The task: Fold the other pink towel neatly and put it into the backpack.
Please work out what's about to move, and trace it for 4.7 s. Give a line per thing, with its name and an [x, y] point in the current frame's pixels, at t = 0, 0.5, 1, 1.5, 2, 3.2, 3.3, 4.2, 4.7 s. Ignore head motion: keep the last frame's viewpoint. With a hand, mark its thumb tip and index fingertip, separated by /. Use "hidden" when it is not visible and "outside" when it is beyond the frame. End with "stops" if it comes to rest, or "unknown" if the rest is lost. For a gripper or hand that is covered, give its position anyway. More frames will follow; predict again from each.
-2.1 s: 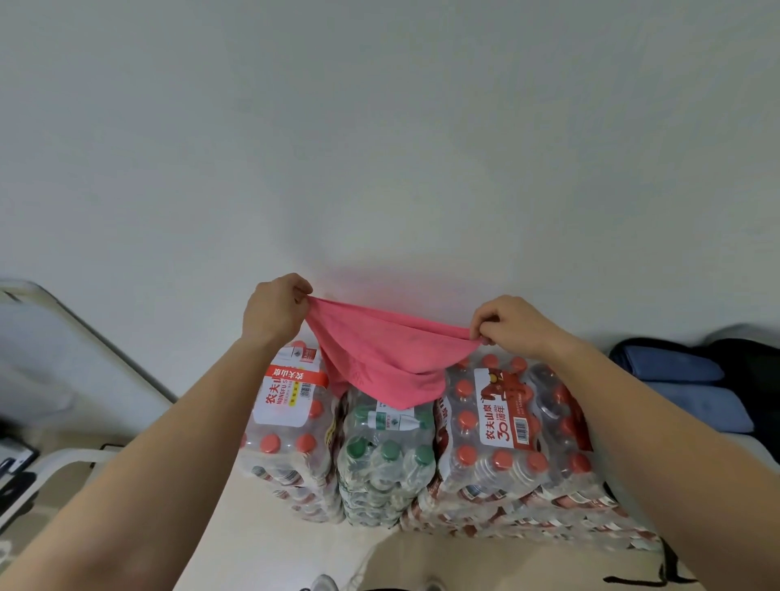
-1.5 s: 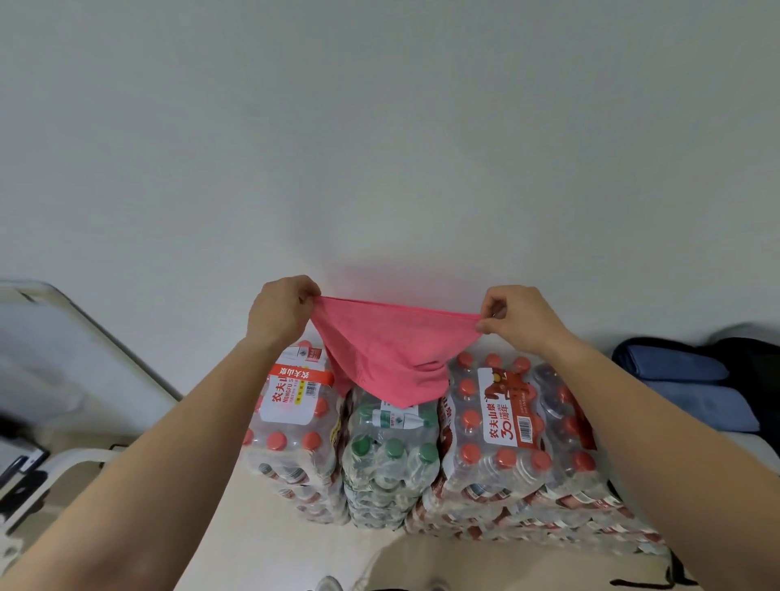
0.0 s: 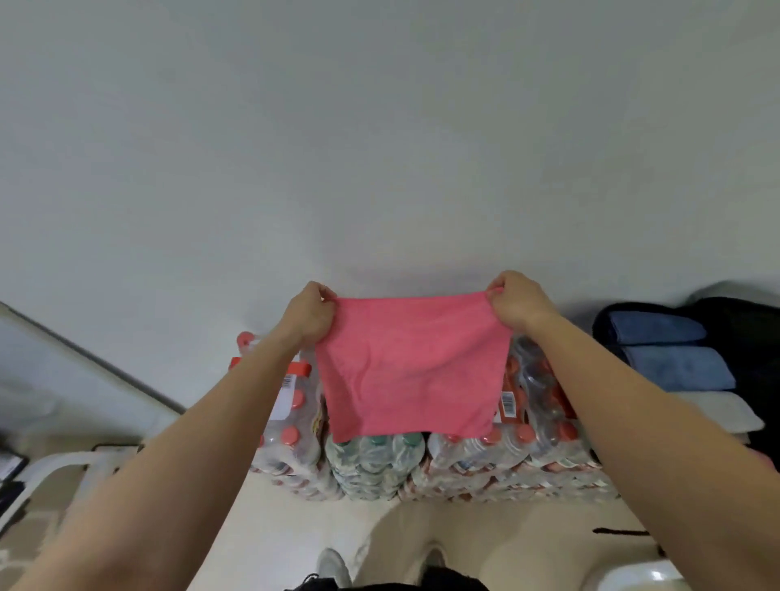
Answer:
pink towel: [414, 363] [425, 346] [431, 395] [429, 391] [430, 375] [427, 417] [426, 417] [428, 395] [426, 389]
left hand: [327, 302]/[330, 298] [343, 287]/[349, 287] [361, 334]/[362, 353] [349, 322]/[355, 329] [354, 298]/[357, 297] [352, 443]/[363, 437] [351, 447]/[361, 442] [374, 359]/[370, 356] [412, 400]/[400, 363]
right hand: [495, 292]/[489, 294] [503, 283]/[503, 283] [496, 336]/[489, 341] [503, 319]/[500, 322] [506, 299]/[502, 300] [499, 442]/[503, 423] [498, 447]/[500, 428] [493, 371]/[480, 355] [456, 395]/[462, 357]

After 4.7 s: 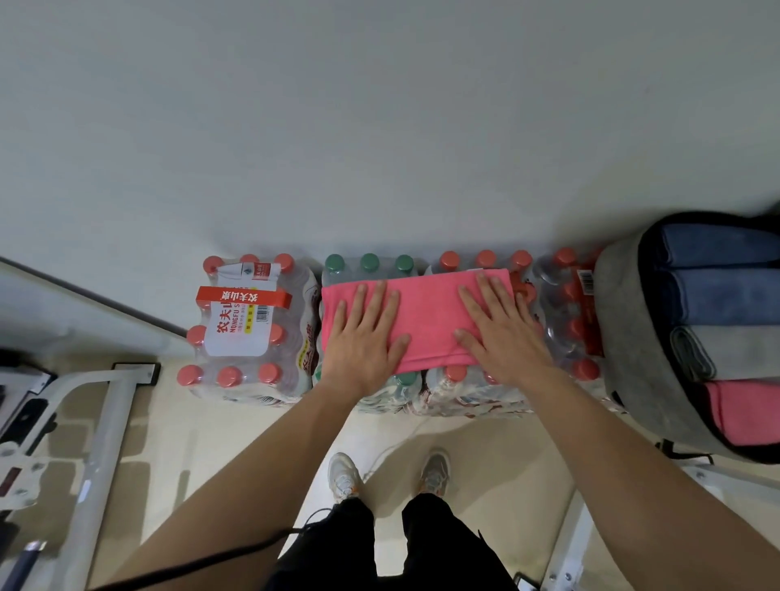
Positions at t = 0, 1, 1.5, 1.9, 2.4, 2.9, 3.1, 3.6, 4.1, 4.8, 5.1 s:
pink towel: [422, 322] [420, 320] [420, 320] [421, 324] [422, 327] [416, 326] [416, 326] [407, 326] [412, 311] [484, 331] [485, 328]
left hand: [404, 334]/[391, 291] [384, 367]/[379, 340] [364, 354]/[365, 345] [357, 350]/[353, 339] [378, 360]/[359, 350] [381, 332]/[370, 292] [350, 309]/[349, 287] [349, 298]/[338, 299] [367, 271]/[356, 274] [503, 292]/[489, 294] [503, 290]/[499, 299]
right hand: [457, 329]/[466, 283] [492, 340]/[492, 339] [484, 341]/[483, 335] [515, 341]/[505, 333] [490, 339]/[496, 337] [451, 330]/[464, 280] [442, 337]/[446, 279] [430, 354]/[424, 287] [420, 350]/[419, 285] [511, 347]/[517, 315] [544, 323]/[535, 295]

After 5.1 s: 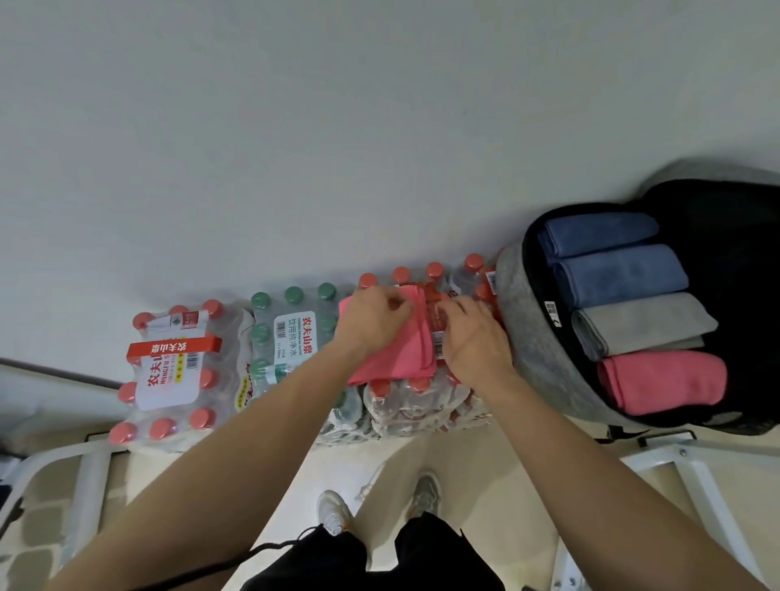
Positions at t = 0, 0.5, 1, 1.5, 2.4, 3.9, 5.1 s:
left hand: [406, 302]/[406, 312] [388, 327]/[383, 294] [355, 310]/[356, 294] [372, 305]/[371, 274] [398, 327]/[390, 296] [355, 354]/[361, 339] [396, 332]/[388, 309]
right hand: [452, 327]/[442, 303] [402, 322]/[401, 286] [389, 311]/[386, 287] [418, 324]/[418, 311] [409, 315]/[407, 282] [420, 325]/[418, 331] [411, 333]/[413, 303]

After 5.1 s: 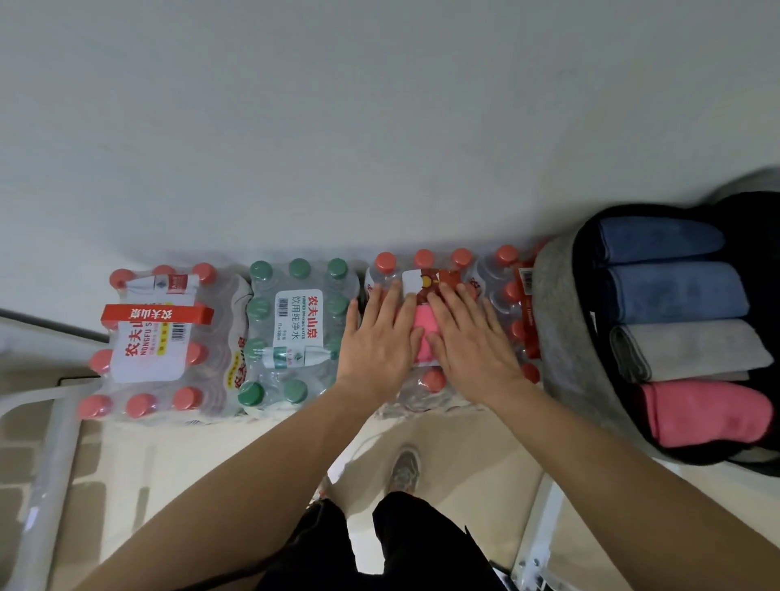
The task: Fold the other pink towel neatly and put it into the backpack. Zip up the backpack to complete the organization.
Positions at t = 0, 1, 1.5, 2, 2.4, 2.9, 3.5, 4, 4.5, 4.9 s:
pink towel: [425, 331] [636, 288] [612, 318] [608, 329] [615, 334] [622, 343] stops
gray and black backpack: [680, 327] [680, 327] [680, 327] [680, 327] [680, 327] [680, 327] [680, 327] [644, 344] [686, 333] [711, 335]
left hand: [415, 325]/[407, 296] [608, 283]/[615, 222] [602, 296]/[624, 270] [612, 301]/[599, 279] [611, 290]/[646, 248] [610, 320]/[637, 272] outside outside outside [693, 252]/[736, 241]
right hand: [433, 328]/[436, 293] [644, 320]/[675, 286] [617, 355]/[636, 321] [633, 343]/[639, 345] [622, 338]/[677, 296] [616, 339]/[659, 296] outside outside outside outside

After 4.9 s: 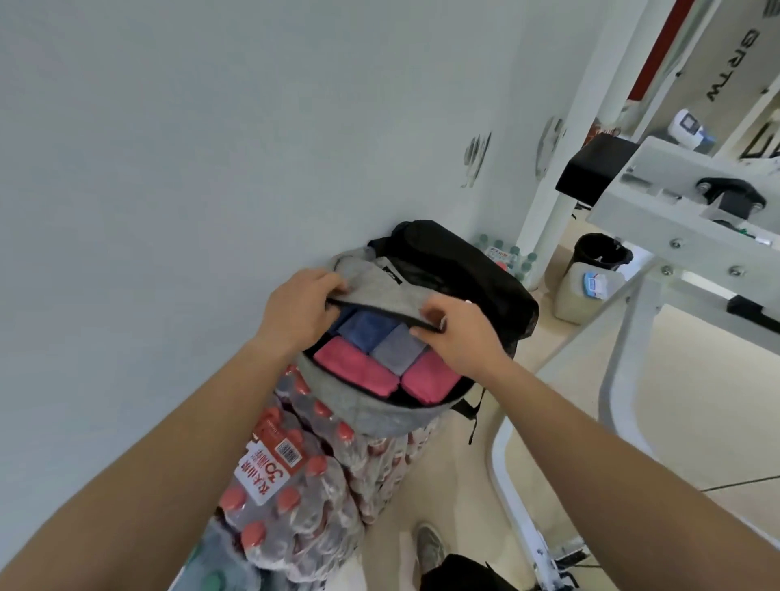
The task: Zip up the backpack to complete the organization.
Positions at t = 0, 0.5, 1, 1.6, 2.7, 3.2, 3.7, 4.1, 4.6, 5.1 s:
gray and black backpack: [412, 324] [411, 323] [414, 318] [415, 314] [418, 313] [420, 314] [425, 313] [424, 312] [428, 309] [426, 324]
left hand: [331, 308]/[343, 290] [320, 384]/[326, 368] [440, 391]/[437, 374] [440, 377]/[438, 370] [480, 394]/[485, 363] [481, 400]/[483, 356] [491, 396]/[486, 389] [487, 390]/[490, 383] [463, 400]/[467, 399] [424, 411]/[428, 409]
right hand: [412, 332]/[425, 325] [396, 419]/[389, 393] [492, 398]/[486, 372] [477, 379]/[483, 384] [500, 382]/[494, 380] [486, 396]/[481, 392] [495, 392]/[488, 394] [501, 386]/[488, 377] [495, 373]/[487, 368] [442, 418]/[438, 399]

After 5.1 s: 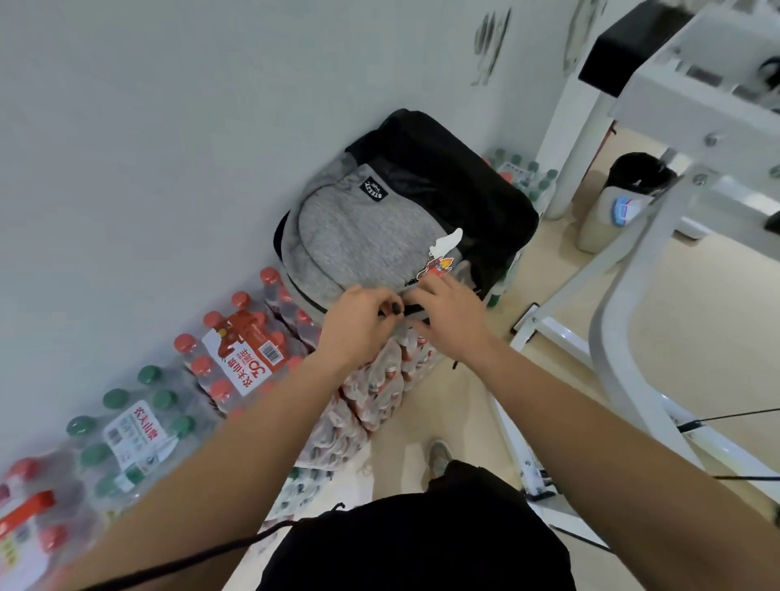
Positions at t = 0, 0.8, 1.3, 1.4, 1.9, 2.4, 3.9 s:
gray and black backpack: [402, 225] [391, 225] [384, 229] [383, 227] [394, 225] [407, 228] [392, 228]
left hand: [394, 313]/[399, 311] [289, 289]/[288, 288] [253, 238]/[255, 234] [253, 236]/[255, 234] [265, 206]/[275, 199] [310, 159]/[321, 155] [380, 255]/[369, 217]
right hand: [415, 323]/[413, 304] [324, 309]/[325, 287] [334, 319]/[340, 315] [308, 305]/[324, 300] [302, 266]/[295, 265] [302, 264]/[293, 270] [436, 246]/[449, 214]

